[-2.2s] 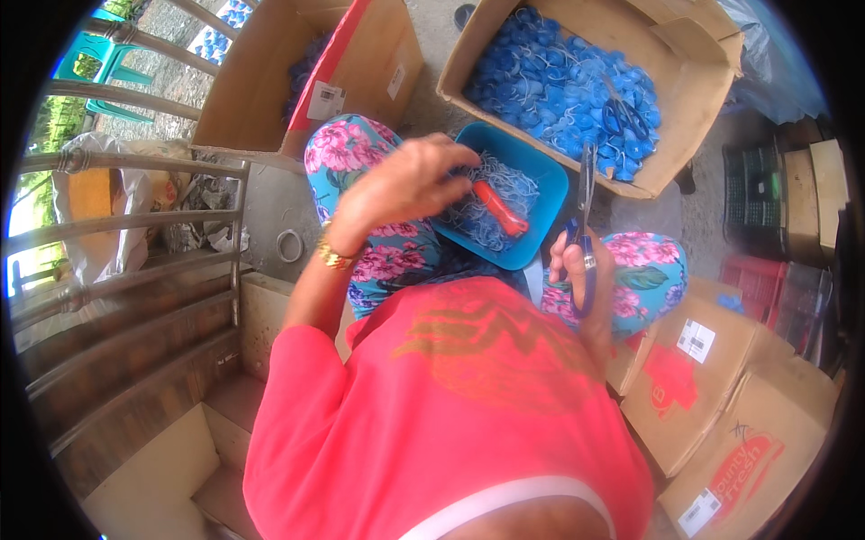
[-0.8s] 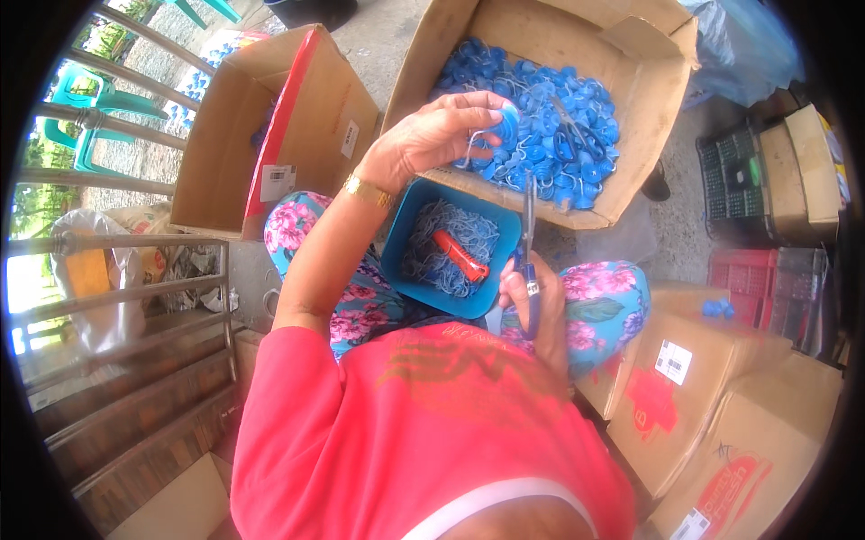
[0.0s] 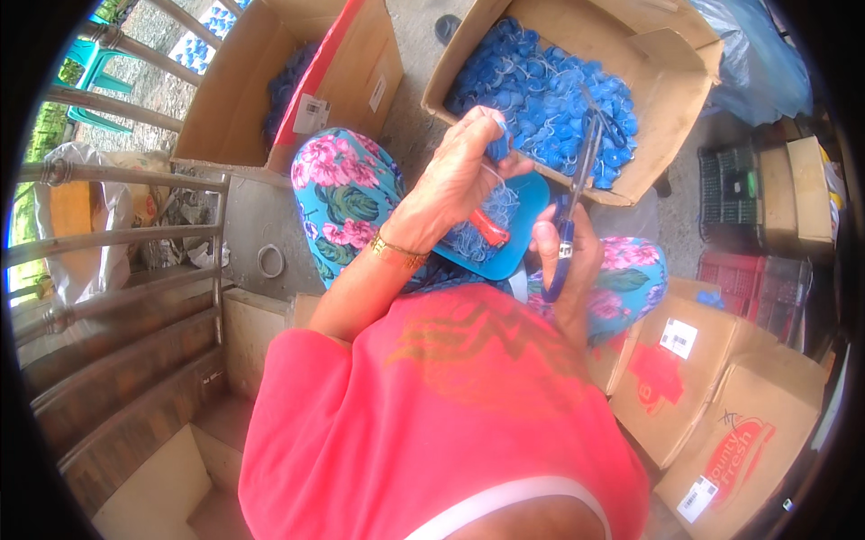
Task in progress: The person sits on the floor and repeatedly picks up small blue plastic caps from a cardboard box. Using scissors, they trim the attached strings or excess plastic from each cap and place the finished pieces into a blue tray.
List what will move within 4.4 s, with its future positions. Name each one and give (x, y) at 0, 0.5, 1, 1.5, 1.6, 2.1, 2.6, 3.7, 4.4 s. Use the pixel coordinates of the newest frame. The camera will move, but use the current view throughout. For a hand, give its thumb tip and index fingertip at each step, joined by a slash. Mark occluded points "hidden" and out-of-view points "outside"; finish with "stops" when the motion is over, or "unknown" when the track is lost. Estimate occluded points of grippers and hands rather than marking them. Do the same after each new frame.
blue-handled scissors: (570, 209) (558, 222) (520, 240) (509, 223) (508, 221) (504, 198) hidden hidden (510, 226)
orange-red box cutter: (487, 227) (487, 227) (487, 227) (487, 227) (487, 227) (487, 227) (487, 227) hidden (523, 207)
blue plastic cap with string: (497, 143) (468, 185) (461, 164) (483, 164) (481, 162) (427, 158) (442, 156) (447, 174) (442, 178)
left hand: (500, 123)/(504, 128) (468, 163)/(481, 171) (446, 123)/(484, 143) (467, 120)/(493, 156) (466, 125)/(493, 159) (427, 149)/(432, 143) (446, 154)/(455, 153) (444, 157)/(454, 153) (445, 149)/(455, 167)
right hand: (530, 220)/(544, 221) (529, 228)/(536, 234) (495, 260)/(528, 254) (487, 250)/(527, 247) (484, 249)/(522, 247) (493, 221)/(525, 218) (481, 208)/(485, 197) (483, 218)/(477, 203) (540, 247)/(543, 211)

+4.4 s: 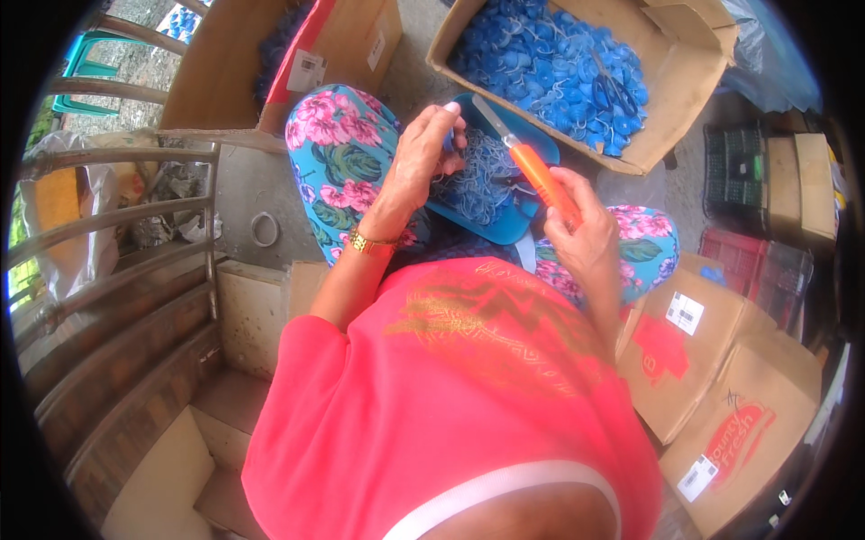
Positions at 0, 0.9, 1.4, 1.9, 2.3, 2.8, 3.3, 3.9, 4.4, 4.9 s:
orange-red box cutter: (537, 170) (538, 168) (526, 159) (548, 178) (551, 174) (546, 157) (548, 182) (529, 194) (514, 176) (530, 187)
blue plastic cap with string: (449, 138) (488, 153) (492, 122) (518, 127) (517, 126) (521, 125) (504, 130) (492, 143) (487, 141) (496, 141)
left hand: (453, 107)/(463, 126) (495, 143)/(512, 151) (473, 97)/(518, 107) (510, 122)/(532, 112) (522, 130)/(537, 115) (526, 126)/(534, 116) (486, 92)/(530, 124) (481, 98)/(501, 142) (469, 100)/(495, 146) (483, 101)/(502, 132)
right hand: (552, 212)/(555, 176) (521, 171)/(529, 137) (522, 173)/(534, 123) (521, 169)/(537, 114) (522, 169)/(538, 118) (536, 153)/(545, 113) (527, 187)/(543, 130) (512, 200)/(515, 144) (513, 187)/(510, 147) (515, 184)/(519, 132)

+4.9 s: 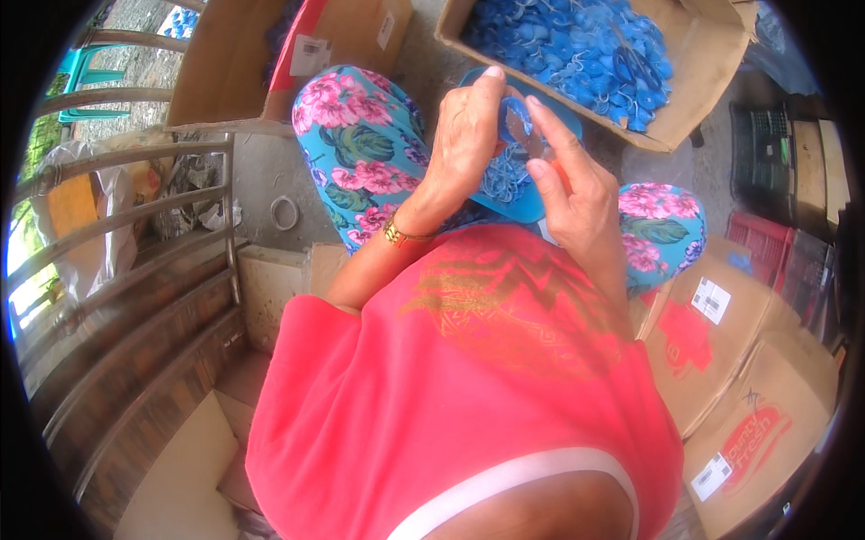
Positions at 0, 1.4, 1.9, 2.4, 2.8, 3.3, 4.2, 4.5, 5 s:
blue-handled scissors: hidden hidden (583, 181) (546, 198) (554, 197) (553, 192) (574, 185) (580, 177) (544, 185)
orange-red box cutter: (549, 165) (504, 169) stops
blue plastic cap with string: (512, 116) (491, 102) (467, 120) (477, 124) (482, 127) (497, 134) hidden hidden hidden
left hand: (495, 74)/(519, 106) (487, 92)/(492, 86) (470, 83)/(497, 91) (489, 91)/(520, 86) (499, 93)/(529, 91) (511, 101)/(542, 103) outside (516, 4)/(510, 8) (518, 11)/(513, 2)
right hand: (534, 161)/(535, 105) (553, 177)/(553, 168) (557, 215)/(570, 167) (539, 239)/(539, 195) (554, 233)/(542, 200) (545, 222)/(539, 192) (575, 196)/(556, 179) (562, 205)/(560, 164) (530, 210)/(536, 171)

